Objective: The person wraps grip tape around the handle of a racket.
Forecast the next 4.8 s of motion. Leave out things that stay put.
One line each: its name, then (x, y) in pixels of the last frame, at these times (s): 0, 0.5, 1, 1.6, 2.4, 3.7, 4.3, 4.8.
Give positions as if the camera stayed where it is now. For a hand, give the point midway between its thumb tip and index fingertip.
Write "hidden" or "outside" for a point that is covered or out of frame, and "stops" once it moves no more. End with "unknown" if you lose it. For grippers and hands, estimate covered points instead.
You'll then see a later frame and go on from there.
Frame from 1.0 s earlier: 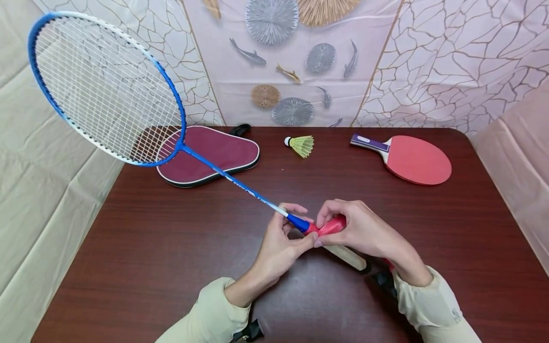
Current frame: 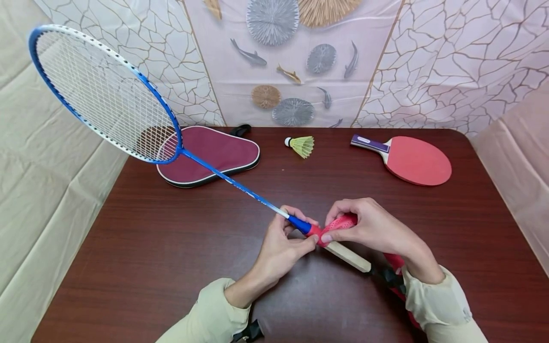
blue and white badminton racket: (185, 152) (184, 154) (183, 156) (185, 145) (181, 149) (171, 154) (178, 146) (194, 140)
red grip tape: (336, 225) (333, 226) (332, 227) (333, 221) (338, 217) (343, 215) (341, 218) (339, 220)
right hand: (331, 232) (324, 235) (324, 236) (324, 229) (330, 222) (333, 220) (330, 225) (329, 226)

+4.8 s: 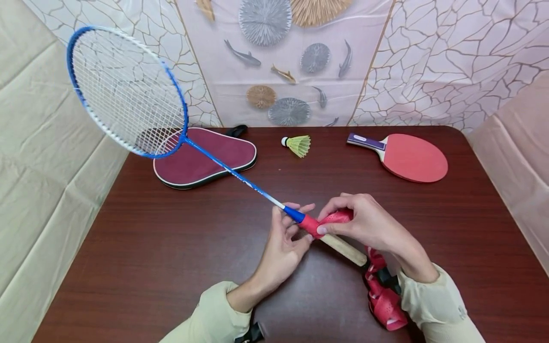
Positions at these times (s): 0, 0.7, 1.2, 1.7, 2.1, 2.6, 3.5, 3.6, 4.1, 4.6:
blue and white badminton racket: (189, 141) (197, 133) (187, 134) (176, 139) (178, 136) (183, 151) (174, 144) (173, 145) (178, 143) (190, 138)
left hand: (311, 221) (316, 225) (312, 220) (315, 222) (316, 216) (320, 228) stops
right hand: (324, 225) (328, 231) (329, 219) (329, 220) (327, 224) (330, 230) stops

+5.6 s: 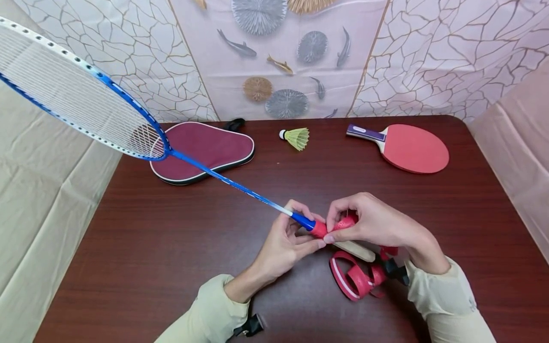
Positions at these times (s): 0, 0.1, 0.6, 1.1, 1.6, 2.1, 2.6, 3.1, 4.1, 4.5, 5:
blue and white badminton racket: (174, 153) (171, 155) (168, 156) (167, 150) (171, 151) (170, 151) (166, 164) (166, 157) (161, 147) (152, 154) (151, 155)
right hand: (334, 235) (335, 235) (340, 229) (337, 226) (335, 227) (333, 229) (332, 228) (331, 230) (336, 240) (338, 229) (335, 221)

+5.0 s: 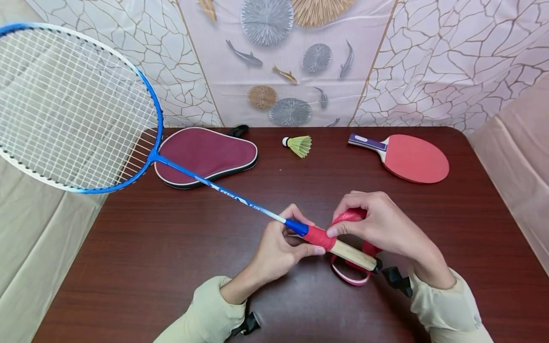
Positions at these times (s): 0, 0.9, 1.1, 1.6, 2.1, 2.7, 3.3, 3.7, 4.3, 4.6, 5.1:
blue and white badminton racket: (160, 158) (166, 159) (170, 156) (161, 176) (147, 201) (146, 192) (144, 191) (136, 206) (136, 219) (149, 197) (147, 201)
red grip tape: (344, 219) (341, 223) (338, 223) (335, 224) (333, 229) (331, 231) (338, 218) (335, 221) (332, 223) (330, 230) (330, 232)
left hand: (321, 237) (323, 230) (320, 228) (321, 223) (324, 232) (321, 230) (319, 229) (317, 228) (323, 228) (323, 231) (323, 233)
right hand: (337, 227) (331, 233) (329, 233) (329, 234) (330, 238) (329, 239) (333, 226) (328, 230) (326, 232) (325, 239) (327, 240)

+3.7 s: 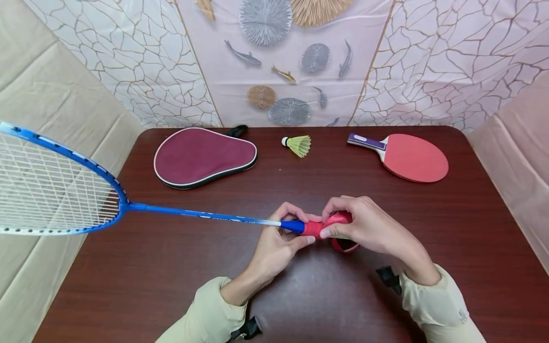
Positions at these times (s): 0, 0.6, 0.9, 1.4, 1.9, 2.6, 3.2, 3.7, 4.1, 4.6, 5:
blue and white badminton racket: (136, 207) (135, 219) (148, 198) (147, 201) (151, 201) (159, 188) (161, 187) (163, 181) (154, 183) (161, 187) (167, 171)
red grip tape: (335, 220) (331, 223) (329, 229) (330, 232) (335, 232) (339, 234) (342, 222) (342, 219) (340, 216) (341, 217) (336, 224)
right hand: (328, 229) (325, 232) (324, 239) (326, 239) (333, 240) (345, 242) (339, 232) (338, 230) (334, 226) (334, 228) (328, 234)

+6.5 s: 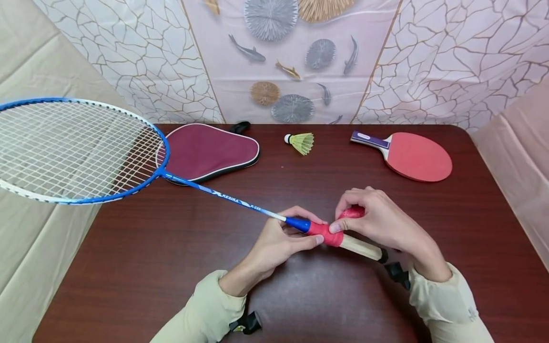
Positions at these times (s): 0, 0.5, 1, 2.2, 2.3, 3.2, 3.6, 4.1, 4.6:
blue and white badminton racket: (167, 175) (165, 170) (156, 187) (150, 188) (151, 190) (168, 150) (181, 154) (171, 148) (177, 144)
red grip tape: (347, 215) (342, 224) (339, 225) (352, 219) (351, 221) (342, 228) (341, 220) (345, 215) (348, 212)
left hand: (326, 228) (323, 227) (327, 229) (331, 238) (333, 241) (321, 228) (318, 217) (316, 218) (317, 222)
right hand: (339, 224) (336, 235) (335, 239) (346, 230) (345, 232) (336, 236) (335, 228) (339, 224) (341, 220)

